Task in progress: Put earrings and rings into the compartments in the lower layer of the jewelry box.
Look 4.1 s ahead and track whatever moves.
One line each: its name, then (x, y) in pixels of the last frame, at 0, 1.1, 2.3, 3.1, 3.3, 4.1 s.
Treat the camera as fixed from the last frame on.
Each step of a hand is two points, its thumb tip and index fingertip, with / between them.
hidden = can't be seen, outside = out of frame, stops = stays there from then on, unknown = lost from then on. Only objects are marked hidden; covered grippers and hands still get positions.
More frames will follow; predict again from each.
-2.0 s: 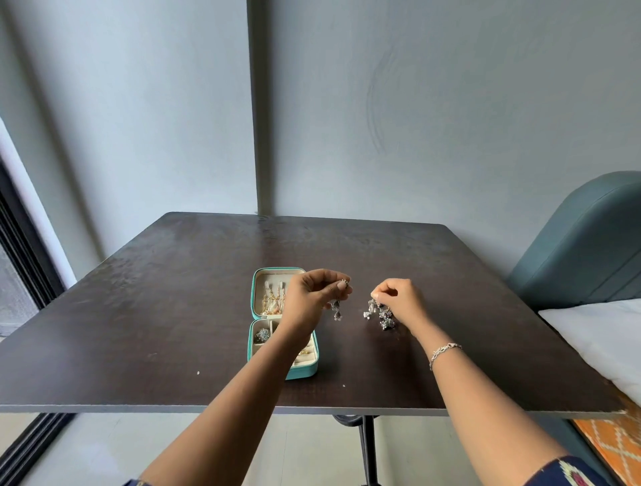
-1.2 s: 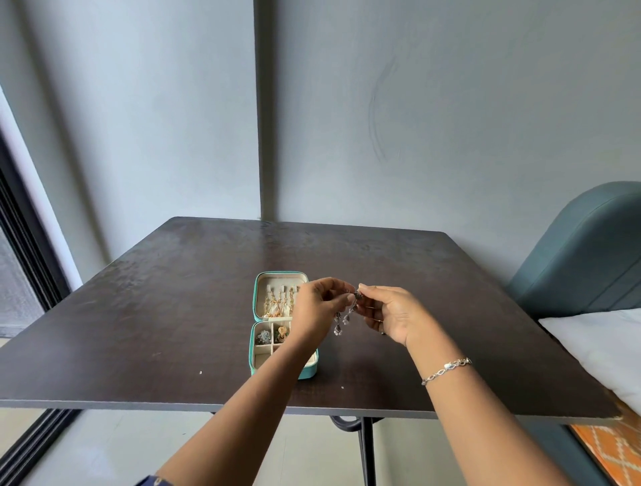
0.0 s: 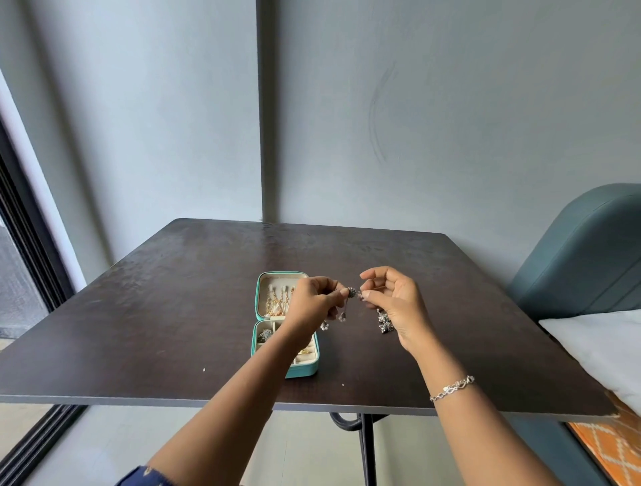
silver dangling earring: (324, 323) (332, 323) (324, 324) (325, 322) (325, 321) (322, 308)
left hand: (348, 290)/(348, 297) (355, 298)/(354, 298) (345, 291)/(348, 294) (349, 291)/(348, 289) (348, 288)/(348, 289) (330, 281)/(332, 276)
right hand: (362, 294)/(361, 279) (366, 287)/(365, 271) (350, 295)/(346, 287) (355, 284)/(347, 275) (351, 280)/(347, 273) (356, 276)/(350, 272)

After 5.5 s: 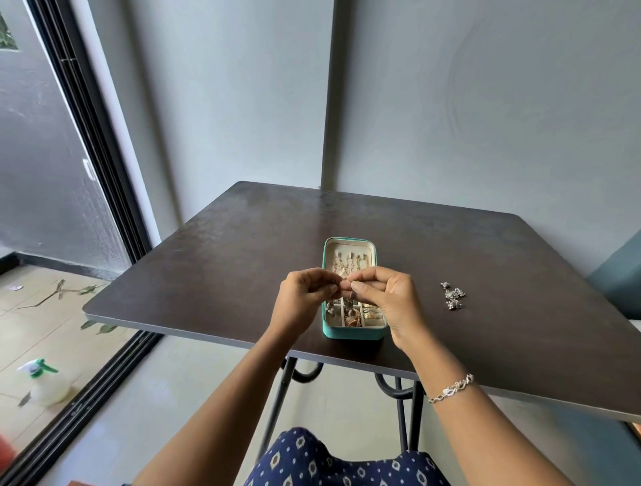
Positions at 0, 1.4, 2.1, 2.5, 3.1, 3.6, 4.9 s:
silver dangling earring: (352, 306) (339, 313) (338, 313) hidden hidden hidden hidden
left hand: (332, 289)/(341, 281) (335, 296)/(333, 295) (328, 302)/(331, 300) (321, 299)/(327, 297) (394, 281)/(398, 280) (448, 295)/(448, 292) (457, 293)/(452, 296)
right hand: (350, 286)/(347, 280) (343, 301)/(339, 295) (341, 306)/(337, 297) (353, 309)/(347, 297) (476, 307)/(472, 302) (457, 304)/(456, 298) (460, 297)/(458, 292)

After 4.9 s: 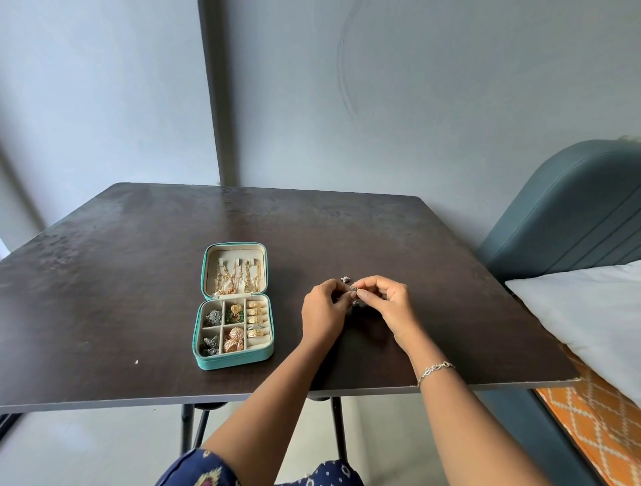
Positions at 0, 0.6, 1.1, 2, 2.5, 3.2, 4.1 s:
silver dangling earring with round stud: (356, 296) (354, 291) (355, 296) (340, 276) (331, 296) (329, 300) (327, 311)
silver dangling earring with round stud: (347, 282) (347, 282) (347, 282) (347, 282) (347, 282) (346, 285) (350, 299)
left hand: (353, 290)/(349, 293) (345, 291)/(347, 295) (356, 290)/(352, 290) (341, 251)/(349, 250) (334, 289)/(338, 278) (327, 302)/(337, 285) (335, 297)/(337, 292)
right hand: (357, 293)/(353, 289) (362, 292)/(362, 290) (358, 289)/(355, 290) (402, 275)/(389, 272) (385, 284)/(377, 279) (355, 286)/(354, 289) (350, 276)/(348, 279)

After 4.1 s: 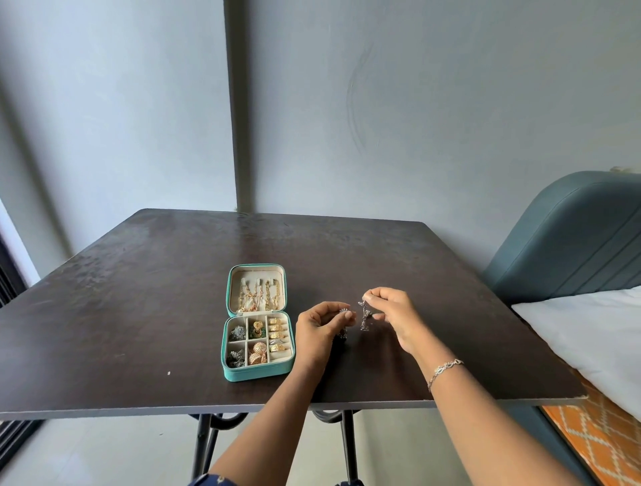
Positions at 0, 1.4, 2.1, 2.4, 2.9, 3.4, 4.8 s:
silver dangling earring with round stud: (344, 328) (334, 309) (297, 307) (266, 302) (231, 317) (231, 321) (242, 324)
silver dangling earring with round stud: (365, 317) (358, 310) (326, 306) (283, 310) (235, 324) (234, 327) (250, 328)
left hand: (351, 315)/(353, 310) (338, 283)/(345, 280) (305, 277)/(308, 272) (271, 284)/(275, 275) (235, 294)/(239, 286) (233, 296)/(237, 289) (249, 301)/(248, 296)
right hand: (364, 295)/(362, 298) (358, 286)/(358, 286) (336, 273)/(333, 274) (298, 276)/(296, 278) (258, 289)/(254, 290) (256, 292)/(251, 293) (263, 310)/(262, 309)

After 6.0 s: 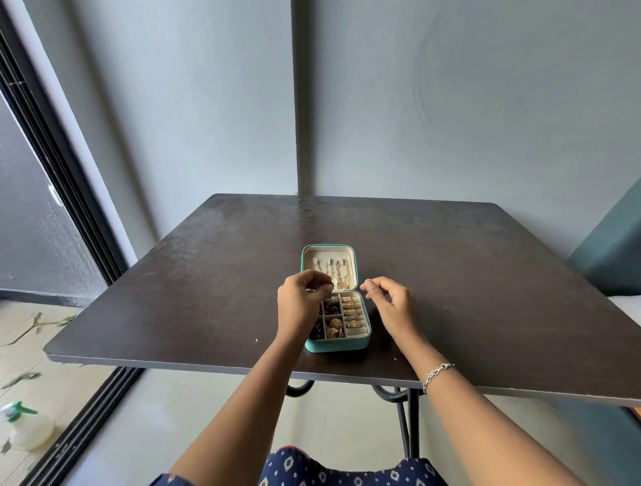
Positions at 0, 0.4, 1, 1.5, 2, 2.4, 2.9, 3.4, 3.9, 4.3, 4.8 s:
teal jewelry box: (335, 299) (335, 299) (335, 299) (335, 299) (335, 299) (335, 299) (340, 293) (366, 287) stops
left hand: (330, 285)/(332, 281) (330, 291)/(331, 291) (323, 302)/(329, 295) (300, 305)/(306, 279) (302, 301)/(305, 278) (302, 285)/(297, 270) (313, 266)/(327, 270) (344, 287)/(343, 266) (338, 307)/(340, 267) (337, 306)/(337, 268) (330, 267)/(348, 270)
right hand: (367, 283)/(362, 291) (366, 282)/(360, 292) (368, 282)/(361, 291) (376, 313)/(354, 321) (374, 314)/(352, 313) (376, 301)/(370, 284) (379, 280)/(361, 278) (405, 272)/(380, 273) (402, 254)/(392, 261) (393, 226)/(380, 232) (390, 239)/(386, 234)

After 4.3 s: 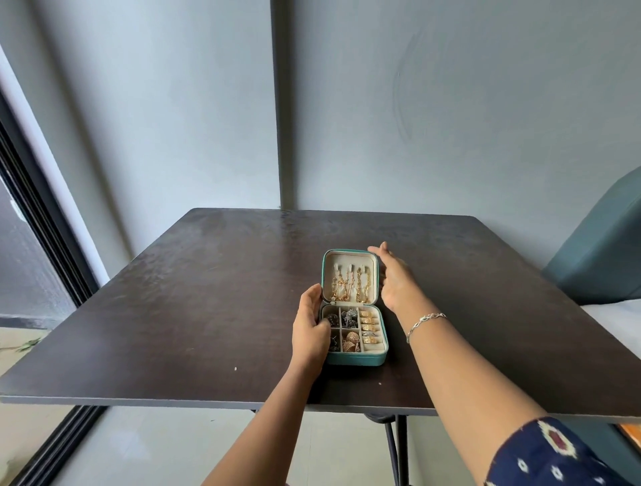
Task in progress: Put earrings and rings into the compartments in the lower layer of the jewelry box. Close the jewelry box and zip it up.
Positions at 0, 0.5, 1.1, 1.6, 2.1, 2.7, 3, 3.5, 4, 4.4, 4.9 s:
teal jewelry box: (353, 308) (354, 310) (354, 315) (354, 332) stops
left hand: (322, 328)/(321, 287) (314, 288)/(333, 290) (310, 288)/(331, 280) (305, 286)/(334, 294) (311, 285)/(332, 303) (321, 284)/(339, 296) (322, 288)/(341, 294) (326, 281)/(347, 300) (336, 283)/(352, 300) (310, 315)/(344, 306) (313, 309)/(338, 307)
right hand: (377, 243)/(365, 249) (374, 256)/(370, 251) (381, 268)/(370, 258) (378, 328)/(363, 304) (378, 348)/(361, 321) (368, 371)/(360, 336) (371, 368)/(364, 340) (366, 368)/(367, 343) stops

